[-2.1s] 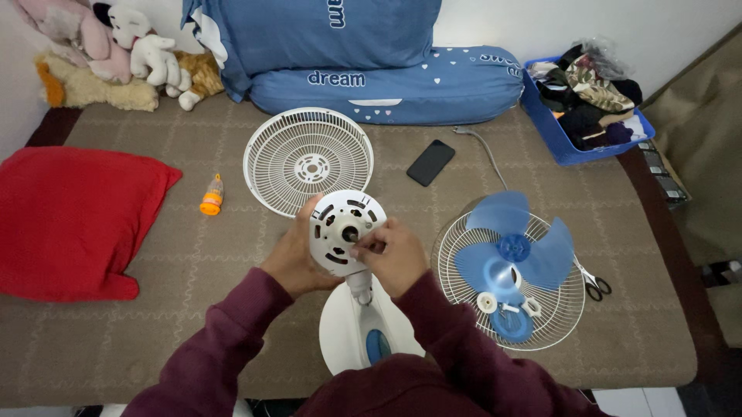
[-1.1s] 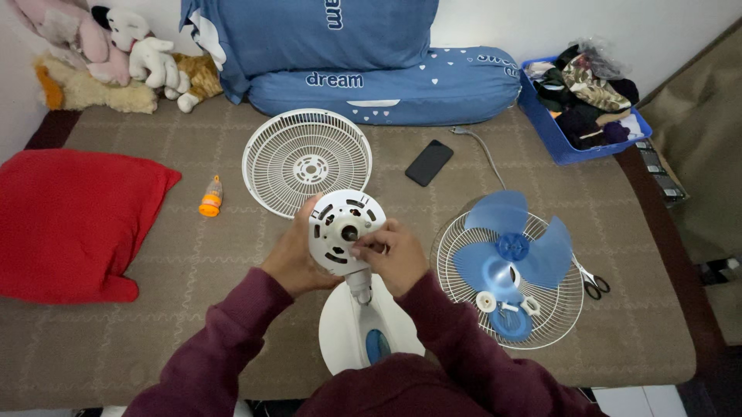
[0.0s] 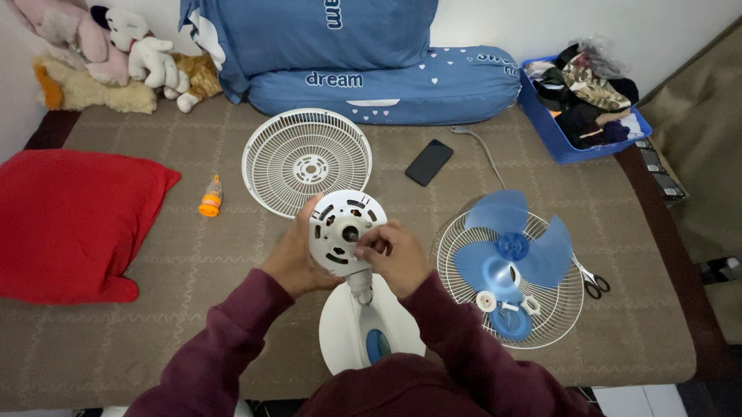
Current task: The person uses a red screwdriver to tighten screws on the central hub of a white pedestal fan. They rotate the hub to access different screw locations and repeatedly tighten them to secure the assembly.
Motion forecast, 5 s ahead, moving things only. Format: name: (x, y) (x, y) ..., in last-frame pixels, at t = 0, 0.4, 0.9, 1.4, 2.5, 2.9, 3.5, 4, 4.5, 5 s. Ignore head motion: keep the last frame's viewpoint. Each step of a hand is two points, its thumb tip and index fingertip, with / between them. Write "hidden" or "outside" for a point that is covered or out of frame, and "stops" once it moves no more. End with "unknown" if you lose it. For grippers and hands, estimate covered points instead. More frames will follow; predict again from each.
red screwdriver: hidden (408, 241) (381, 254) (375, 255) (362, 249) stops
right hand: (358, 254)/(364, 250) (407, 236)/(399, 208) (390, 269)/(386, 244) (389, 269)/(382, 243) (360, 265)/(364, 253) (393, 263)/(361, 250) (361, 264)/(370, 252) (370, 260)/(357, 256) (361, 250)/(355, 240) (363, 263)/(366, 250)

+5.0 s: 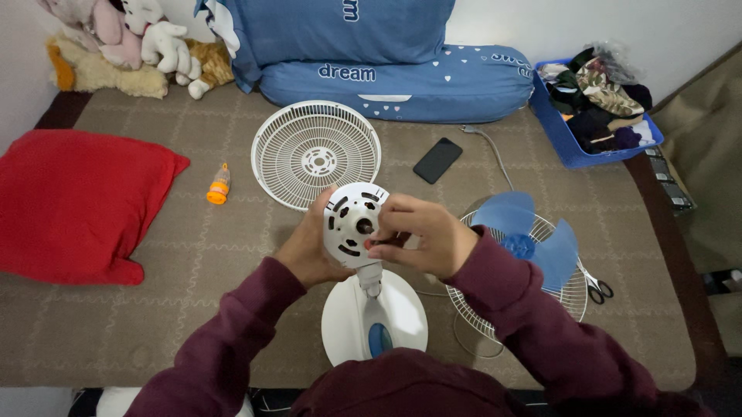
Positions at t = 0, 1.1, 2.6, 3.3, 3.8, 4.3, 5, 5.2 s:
red screwdriver: (372, 244) (378, 245) (380, 244) (376, 246) (382, 243) (378, 242) (387, 239) (387, 240)
right hand: (376, 255)/(380, 243) (386, 257)/(386, 242) (398, 252)/(376, 243) (386, 259)/(380, 250) (389, 250)/(395, 236) (388, 255)/(387, 244) (400, 245)/(386, 232) (404, 249)/(391, 232)

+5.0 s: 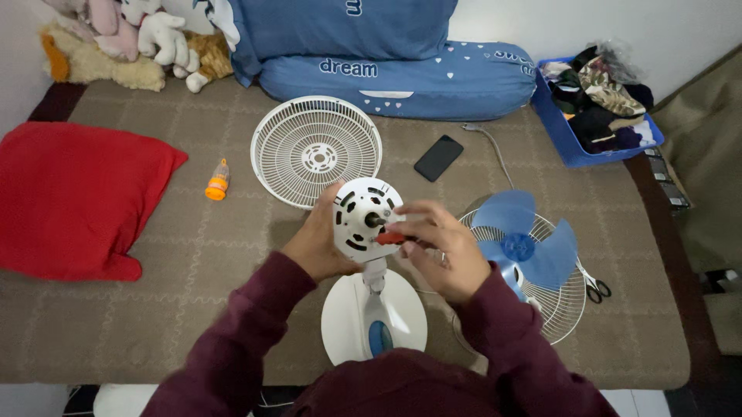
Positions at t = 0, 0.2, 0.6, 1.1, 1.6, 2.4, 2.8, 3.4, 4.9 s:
left hand: (365, 272)/(344, 182) (368, 269)/(337, 181) (349, 236)/(340, 173) (361, 244)/(361, 192) (373, 256)/(371, 232) (373, 262)/(373, 234) (378, 258)/(368, 232) (375, 250)/(372, 236) (383, 251)/(384, 235)
right hand: (403, 245)/(389, 231) (407, 249)/(394, 232) (390, 246)/(405, 244) (400, 241)/(384, 230) (376, 252)/(377, 234) (390, 249)/(372, 240) (387, 265)/(383, 248) (391, 266)/(381, 248) (394, 262)/(389, 239)

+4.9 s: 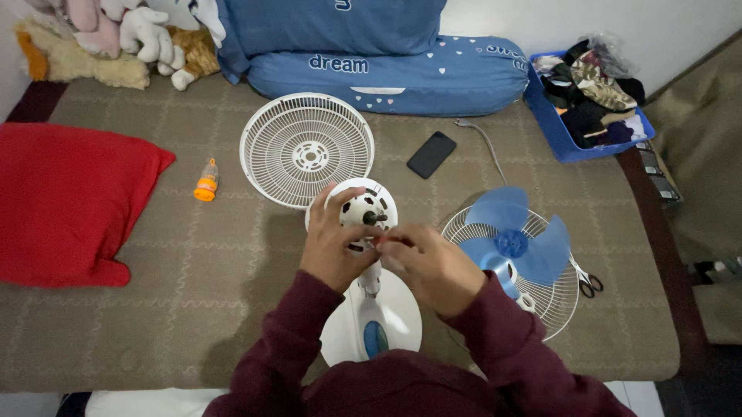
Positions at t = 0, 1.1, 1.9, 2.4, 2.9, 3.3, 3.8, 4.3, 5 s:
white pedestal fan with motor hub: (362, 217) (361, 217) (359, 216) (360, 218) (360, 219) (360, 224) (363, 230) (360, 233) (355, 248)
red screwdriver: (381, 241) (381, 242) (376, 240) (383, 245) (389, 244) (454, 215) (422, 233) (386, 276) (387, 296)
left hand: (376, 252)/(377, 236) (381, 251)/(376, 235) (375, 249)/(373, 234) (374, 250)/(373, 235) (370, 254)/(368, 235) (379, 235)/(325, 175) (372, 234)/(342, 189) (381, 227)/(347, 190) (388, 252)/(371, 214)
right hand: (387, 264)/(382, 242) (390, 250)/(407, 238) (387, 266)/(379, 243) (386, 261)/(382, 239) (388, 255)/(399, 237) (453, 230)/(460, 222) (419, 243)/(421, 226) (356, 291)/(356, 271) (371, 309)/(374, 269)

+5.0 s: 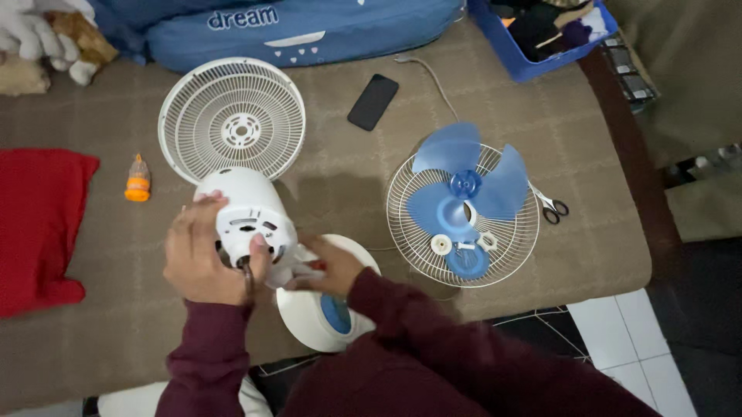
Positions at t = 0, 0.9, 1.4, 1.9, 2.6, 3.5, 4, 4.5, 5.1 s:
white pedestal fan with motor hub: (249, 229) (263, 225) (276, 216) (266, 220) (254, 228) (257, 222) (248, 223) stops
red screwdriver: (317, 265) hidden hidden hidden (471, 245) (380, 206) (308, 175) (271, 160) (269, 163)
left hand: (258, 235)/(224, 198) (190, 199)/(214, 194) (230, 199)/(235, 189) (235, 213)/(227, 185) (199, 198)/(218, 186) (217, 186)/(230, 180) (252, 272)/(209, 181) (263, 269)/(190, 200) (258, 281)/(194, 194)
right hand: (298, 282)/(300, 240) (451, 248)/(444, 243) (448, 250)/(438, 242) (452, 239)/(449, 235) (459, 244)/(473, 240) (466, 244)/(472, 242) (300, 174)/(283, 183) (253, 164)/(242, 174) (253, 165)/(243, 175)

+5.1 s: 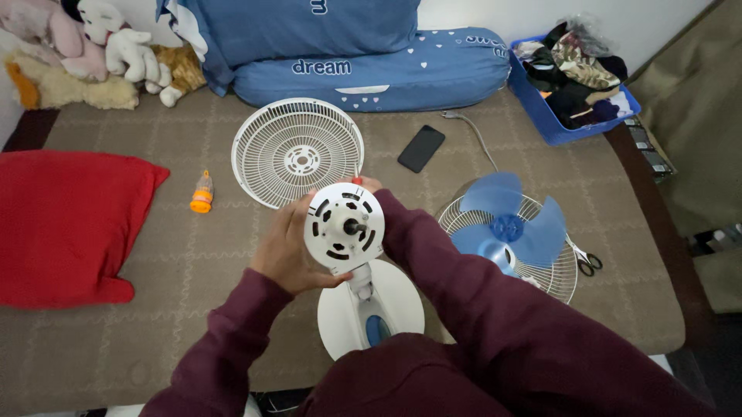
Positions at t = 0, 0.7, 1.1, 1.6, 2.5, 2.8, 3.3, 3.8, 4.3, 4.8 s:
white pedestal fan with motor hub: (344, 226) (344, 216) (345, 221) (335, 237) (337, 221) (348, 220) (346, 215) (348, 210) (350, 199) (345, 207)
red screwdriver: (357, 181) (416, 191) (374, 164) (372, 181) (366, 231) (389, 173) (385, 176) (384, 173) (348, 235) hidden
left hand: (348, 280)/(311, 193) (349, 271)/(309, 185) (352, 270)/(314, 187) (313, 167)/(330, 166) (343, 170)/(352, 180) (342, 168)/(351, 178) (345, 167)/(352, 177) (326, 177)/(334, 169) (329, 207)/(326, 169) (333, 201)/(326, 171)
right hand: (343, 181)/(332, 189) (388, 193)/(386, 185) (358, 162)/(360, 161) (354, 175)/(354, 174) (353, 229)/(348, 219) (371, 182)/(369, 183) (376, 197)/(375, 186) (349, 196)/(360, 184) (333, 242)/(320, 224) (358, 218)/(345, 209)

